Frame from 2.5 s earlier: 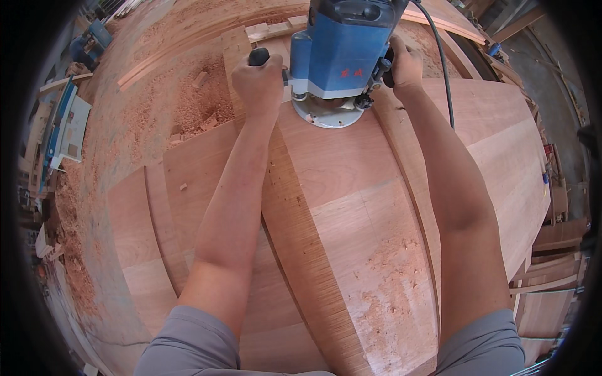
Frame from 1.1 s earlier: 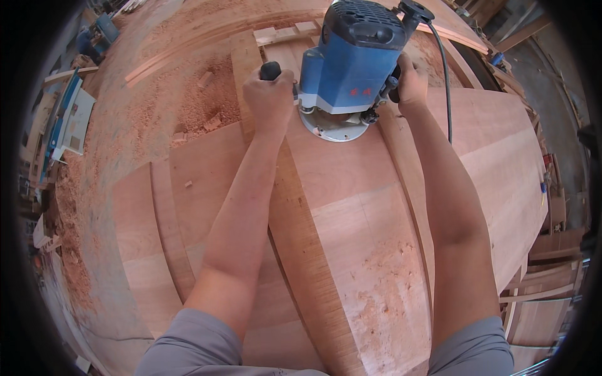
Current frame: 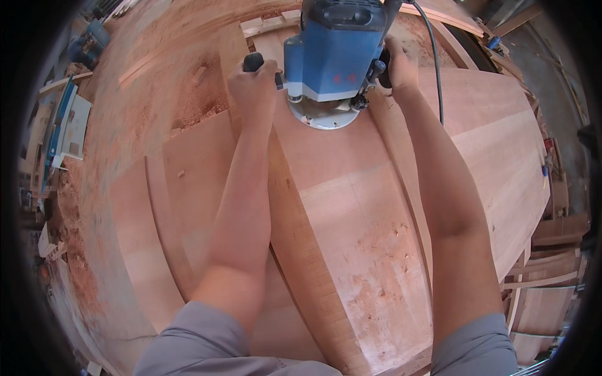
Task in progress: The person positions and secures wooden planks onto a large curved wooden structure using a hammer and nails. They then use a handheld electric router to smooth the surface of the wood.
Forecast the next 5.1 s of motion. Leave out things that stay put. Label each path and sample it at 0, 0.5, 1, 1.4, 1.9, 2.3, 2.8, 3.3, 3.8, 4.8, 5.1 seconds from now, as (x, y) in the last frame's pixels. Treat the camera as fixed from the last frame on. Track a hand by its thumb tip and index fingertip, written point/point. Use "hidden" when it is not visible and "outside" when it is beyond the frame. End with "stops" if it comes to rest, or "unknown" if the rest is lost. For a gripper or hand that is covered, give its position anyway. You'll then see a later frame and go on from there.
left hand: (269, 63)/(272, 69) (268, 60)/(270, 68) (269, 60)/(271, 69) (270, 61)/(270, 65) (269, 62)/(267, 64) (266, 62)/(268, 70) (262, 63)/(262, 70) stops

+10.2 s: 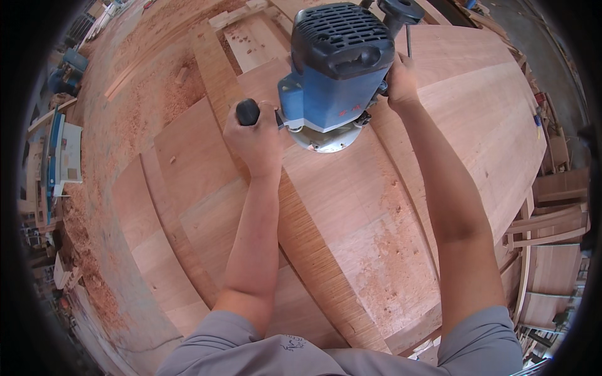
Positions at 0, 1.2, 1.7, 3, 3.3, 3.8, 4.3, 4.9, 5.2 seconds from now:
blue electric plunge router: (335, 81) (333, 97) (333, 83) (339, 94) (344, 99) (348, 106) (352, 112) (338, 112) (341, 125)
left hand: (263, 104)/(265, 111) (276, 108)/(271, 112) (266, 104)/(263, 105) (272, 115)/(271, 119) (276, 121)/(275, 125) (280, 131)/(280, 135) (282, 135)/(283, 137) (281, 140)/(280, 146) (285, 143)/(284, 151)
right hand: (383, 44)/(373, 61) (389, 56)/(379, 72) (381, 51)/(375, 69) (388, 57)/(378, 76) (392, 60)/(381, 79) (396, 66)/(386, 85) (401, 73)/(389, 90) (397, 72)/(381, 83) (401, 82)/(387, 99)

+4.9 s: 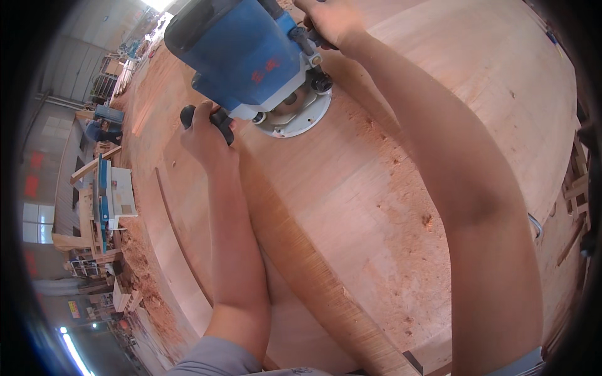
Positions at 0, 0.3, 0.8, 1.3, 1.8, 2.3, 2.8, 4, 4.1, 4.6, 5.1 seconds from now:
blue electric plunge router: (256, 61) (261, 70) (280, 63) (280, 63) (279, 64) (280, 63) (278, 67) (289, 80) (291, 82) (283, 78) (315, 124)
left hand: (208, 104)/(210, 110) (214, 105)/(217, 112) (223, 109)/(228, 113) (223, 109)/(228, 113) (224, 114)/(230, 120) (223, 113)/(230, 118) (224, 116)/(228, 121) (230, 134)/(240, 138) (233, 131)/(242, 135) (230, 125)/(239, 132) (235, 127)/(247, 134)
right hand: (296, 0)/(306, 22) (302, 4)/(311, 29) (310, 3)/(320, 28) (311, 3)/(321, 27) (311, 4)/(321, 30) (311, 4)/(321, 30) (311, 6)/(322, 33) (322, 12)/(333, 39) (331, 11)/(338, 39) (320, 16)/(327, 39) (328, 10)/(337, 37)

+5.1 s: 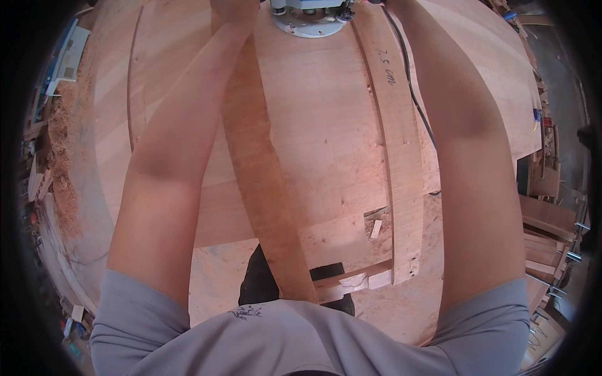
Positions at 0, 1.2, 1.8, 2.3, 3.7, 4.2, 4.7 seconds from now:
blue electric plunge router: (310, 11) outside outside outside (320, 2) (315, 7) (313, 7)
left hand: outside outside outside/(245, 1) outside/(246, 4) (248, 11)/(250, 20) unknown

